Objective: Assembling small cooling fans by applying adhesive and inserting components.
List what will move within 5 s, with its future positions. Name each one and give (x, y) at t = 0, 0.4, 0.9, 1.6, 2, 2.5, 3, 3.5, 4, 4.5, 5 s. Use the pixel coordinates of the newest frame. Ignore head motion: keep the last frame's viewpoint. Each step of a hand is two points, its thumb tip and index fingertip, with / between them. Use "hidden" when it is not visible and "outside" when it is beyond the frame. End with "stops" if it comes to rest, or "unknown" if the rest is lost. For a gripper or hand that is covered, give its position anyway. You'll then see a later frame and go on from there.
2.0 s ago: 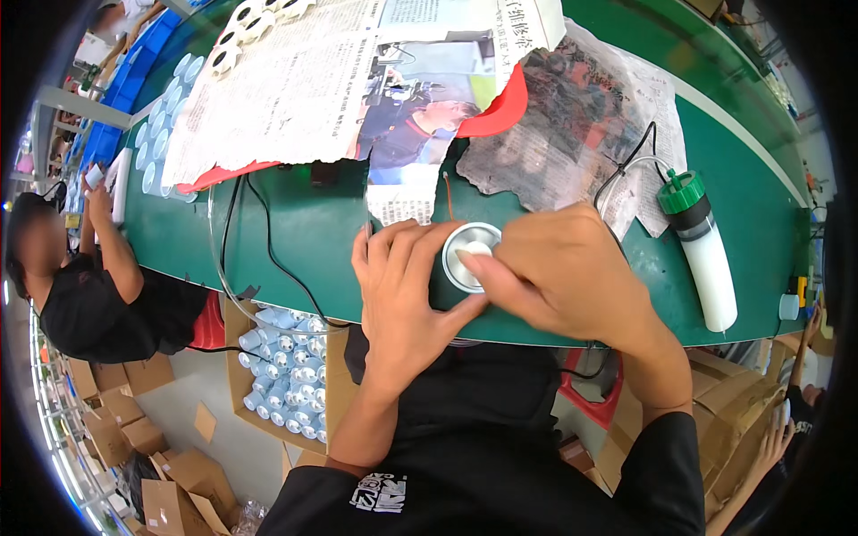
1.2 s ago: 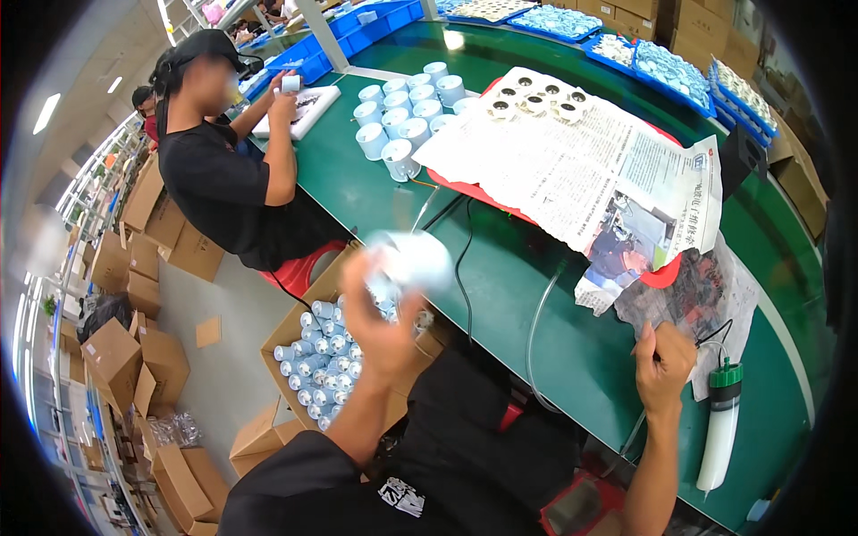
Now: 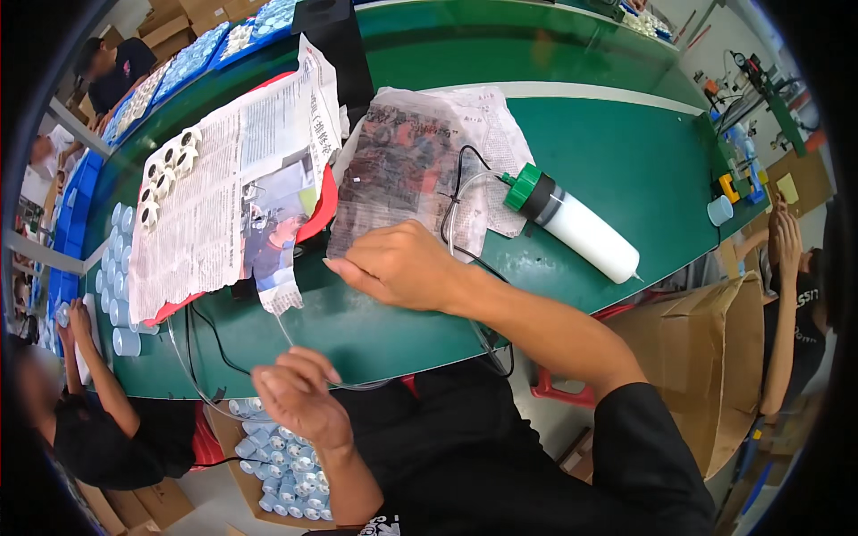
light blue fan housing: (720, 209) (720, 209) (720, 209) (714, 185) (713, 179) (382, 304) (359, 333) (370, 325) (373, 319) (383, 317) (384, 316)
white glue dispenser with green cap: (574, 225) (574, 225) (574, 225) (574, 225) (574, 225) (574, 225) (574, 225) (569, 188) (389, 199) (378, 220) (372, 227)
left hand: (263, 377)/(301, 386) (230, 375)/(288, 394) (244, 348)/(271, 368) (265, 332)/(304, 361) (266, 340)/(309, 366) (360, 345)/(335, 314) (375, 358)/(334, 311) (377, 351)/(342, 310) stops
right hand: (335, 272)/(369, 273) (335, 279)/(371, 279) (367, 268)/(405, 286) (731, 183)/(735, 190) (708, 166)/(714, 175) (391, 347)/(377, 329) (402, 319)/(393, 305) (549, 147)/(562, 113) (484, 55)/(361, 78) (476, 80)/(348, 103) (497, 84)/(344, 123)

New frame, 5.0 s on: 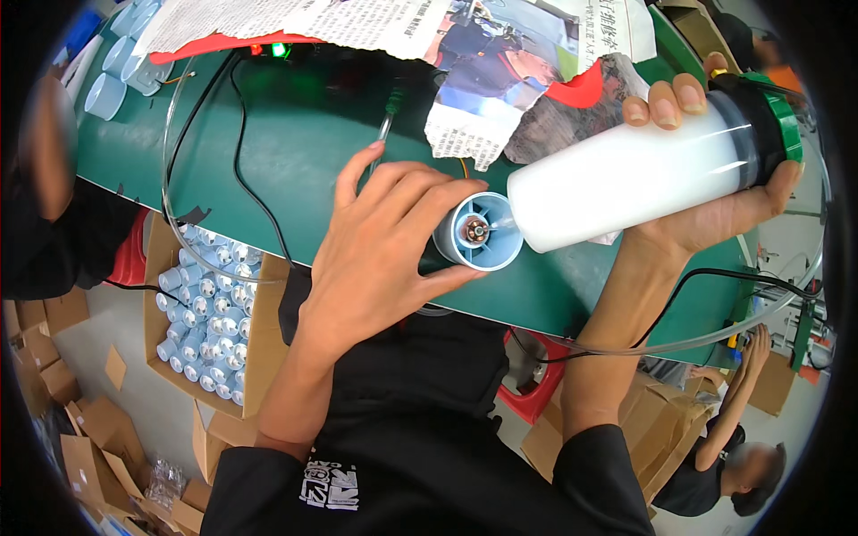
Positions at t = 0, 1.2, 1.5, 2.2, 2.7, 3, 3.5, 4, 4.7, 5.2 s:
light blue fan housing: (481, 232) (481, 231) (484, 230) (463, 224) (481, 234) (489, 234) (489, 226) (484, 233) (474, 232) (469, 233)
white glue dispenser with green cap: (646, 167) (655, 181) (659, 179) (736, 294) (673, 245) (670, 264) stops
white fan impeller: hidden hidden hidden hidden hidden outside outside outside (489, 235) (489, 234)
left hand: (462, 265)/(475, 193) (466, 266)/(479, 190) (465, 267)/(482, 188) (447, 256)/(463, 180) (471, 270)/(479, 191) (483, 268)/(487, 190) (485, 262)/(487, 181) (483, 267)/(482, 191) (466, 267)/(477, 192) (464, 269)/(474, 191)
right hand: (793, 201)/(719, 86) (804, 237)/(729, 82) (810, 274)/(752, 98) (818, 304)/(805, 269) (648, 216)/(688, 203) (682, 184)/(718, 154) outside outside (510, 217)/(521, 222) (513, 217)/(526, 199)

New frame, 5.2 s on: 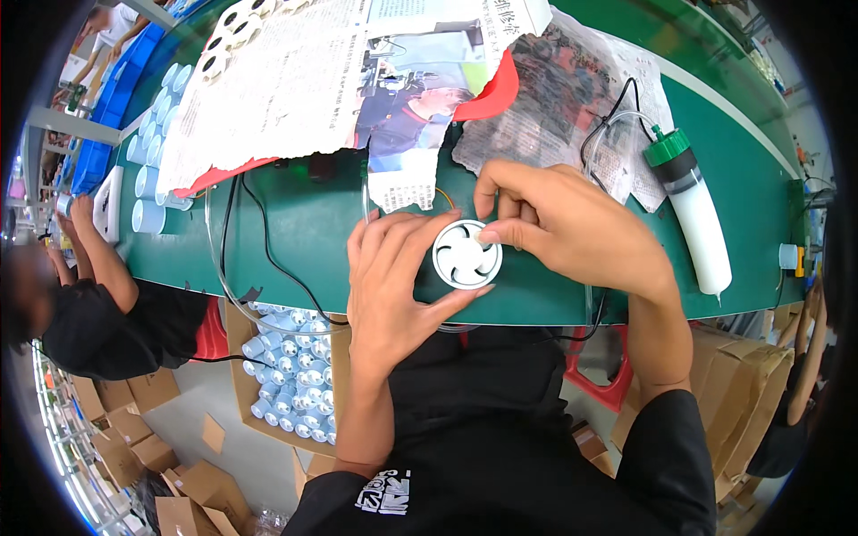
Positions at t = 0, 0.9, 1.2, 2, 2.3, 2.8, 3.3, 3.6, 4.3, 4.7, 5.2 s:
light blue fan housing: (466, 255) (494, 276) (551, 200) (459, 253) (401, 256) (447, 255) (451, 254) (457, 251) (199, 319) (164, 222) (145, 199)
white fan impeller: (466, 255) hidden hidden (449, 253) (384, 259) (450, 255) (446, 257) (451, 255) (204, 319) (160, 219) (141, 198)
left hand: (475, 286)/(455, 218) (465, 281)/(453, 228) (478, 282)/(450, 208) (464, 286)/(427, 215) (443, 279)/(383, 224) (476, 284)/(443, 219) (471, 285)/(436, 224) (471, 281)/(436, 220) (259, 306)/(193, 282) (183, 210)/(141, 227) (158, 192)/(127, 217)
right hand: (489, 231)/(497, 210) (458, 259)/(469, 249) (503, 148)/(512, 166) (469, 226)/(470, 213) (524, 115)/(521, 121) (460, 249)/(480, 247) (516, 193)/(500, 161) (510, 201)/(500, 168) (480, 186)/(476, 173) (471, 184)/(470, 175) (468, 189)/(468, 178)

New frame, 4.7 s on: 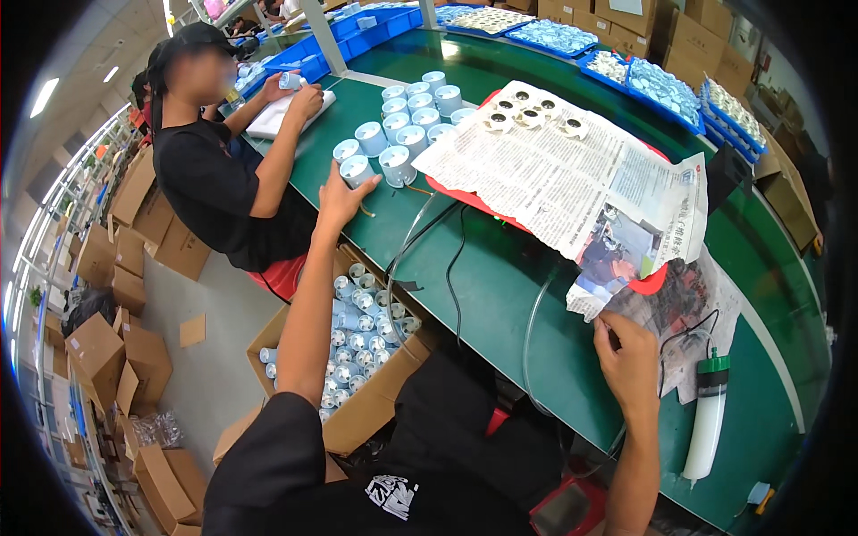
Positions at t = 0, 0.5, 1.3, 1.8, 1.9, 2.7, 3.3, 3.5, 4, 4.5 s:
light blue fan housing: (357, 173) (346, 141) hidden hidden hidden (385, 153) stops
white glue dispenser with green cap: (706, 417) (706, 417) (706, 417) (706, 417) (706, 417) (706, 417) (706, 417) (706, 417) (705, 409) (737, 353)
white fan impeller: (354, 167) (342, 136) hidden hidden hidden hidden hidden hidden hidden hidden
light blue fan housing: hidden hidden hidden (742, 501) (745, 504) (600, 353) (557, 353) (562, 361) (565, 357) (562, 353)
light blue fan housing: hidden hidden hidden (755, 491) hidden (613, 388) (598, 386) stops
left hand: (376, 180)/(328, 156) (359, 146)/(316, 136) (465, 291)/(468, 318) (504, 306)/(495, 324) (508, 307)/(497, 327) (555, 388)/(564, 325) (546, 381)/(568, 325) (548, 395)/(567, 329) (553, 386)/(568, 329) (554, 381)/(565, 327)
right hand: (598, 324)/(600, 318) (596, 326)/(597, 319) (726, 330)/(728, 326) unknown

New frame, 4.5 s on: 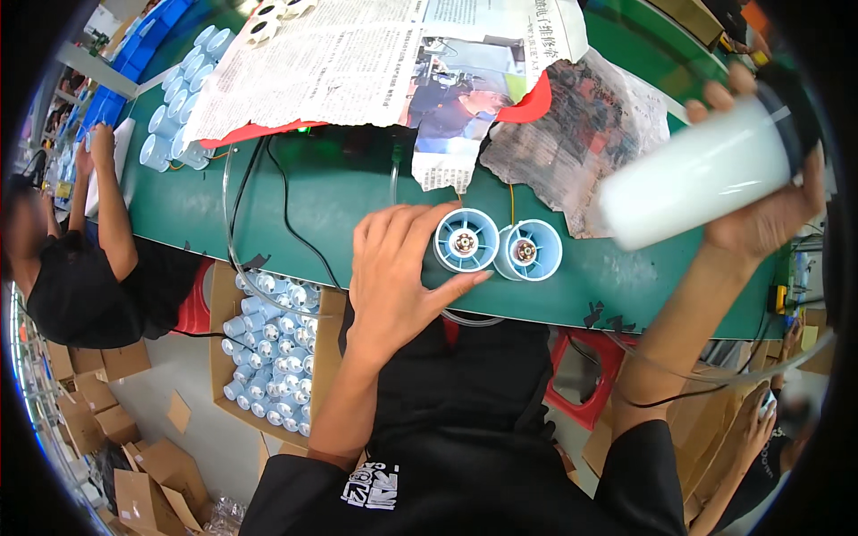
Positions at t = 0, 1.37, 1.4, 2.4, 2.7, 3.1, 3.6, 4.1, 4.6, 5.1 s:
white glue dispenser with green cap: (708, 163) (610, 176) (610, 176) (667, 166) (663, 172) (669, 174) (669, 180) (673, 179) (672, 183) (675, 188)
left hand: (478, 276)/(455, 208) (489, 275)/(462, 212) (489, 275)/(462, 212) (518, 282)/(518, 220) (515, 283)/(514, 217) stops

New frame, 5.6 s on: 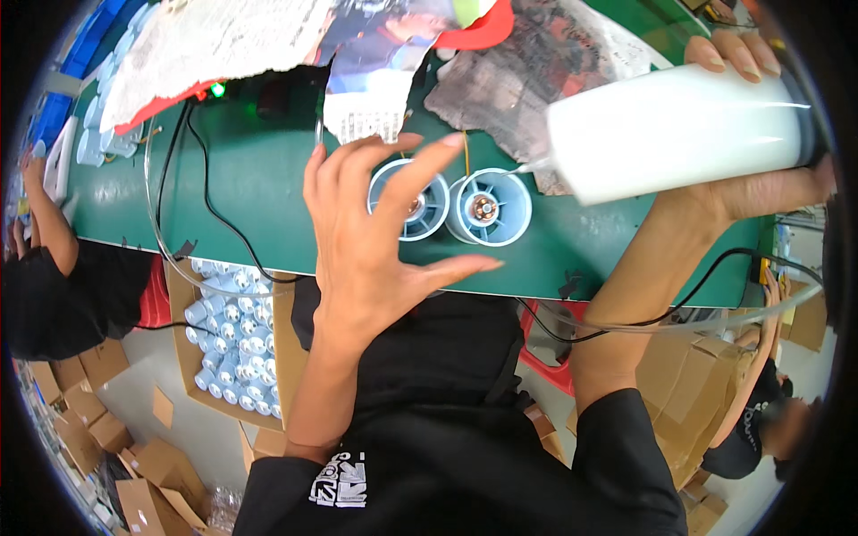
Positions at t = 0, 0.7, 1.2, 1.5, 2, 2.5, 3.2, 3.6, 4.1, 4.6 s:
white glue dispenser with green cap: (690, 130) (675, 187) (679, 193) (682, 199) (693, 216) (693, 216) (693, 216) (693, 216) (693, 216) hidden
light blue fan housing: (409, 200) (412, 204) (410, 202) (413, 198) (401, 200) (405, 211) (401, 208) (401, 209) (391, 210) (235, 162)
white fan impeller: hidden outside outside outside outside (399, 213) (395, 211) (392, 215) (390, 209) (233, 155)
left hand: (478, 257)/(457, 145) (437, 239)/(398, 161) (438, 236)/(400, 166) (445, 232)/(405, 162) (431, 233)/(390, 162) (437, 242)/(398, 174) (430, 236)/(385, 171) (423, 235)/(380, 166) (423, 233)/(382, 164) (311, 185)/(234, 134)
right hand: (815, 172)/(754, 66) (643, 159)/(690, 146) outside outside (445, 14)/(445, 3) (421, 183)/(440, 187) (422, 201)/(419, 185) (414, 196)/(406, 176) (420, 148)/(468, 170) outside

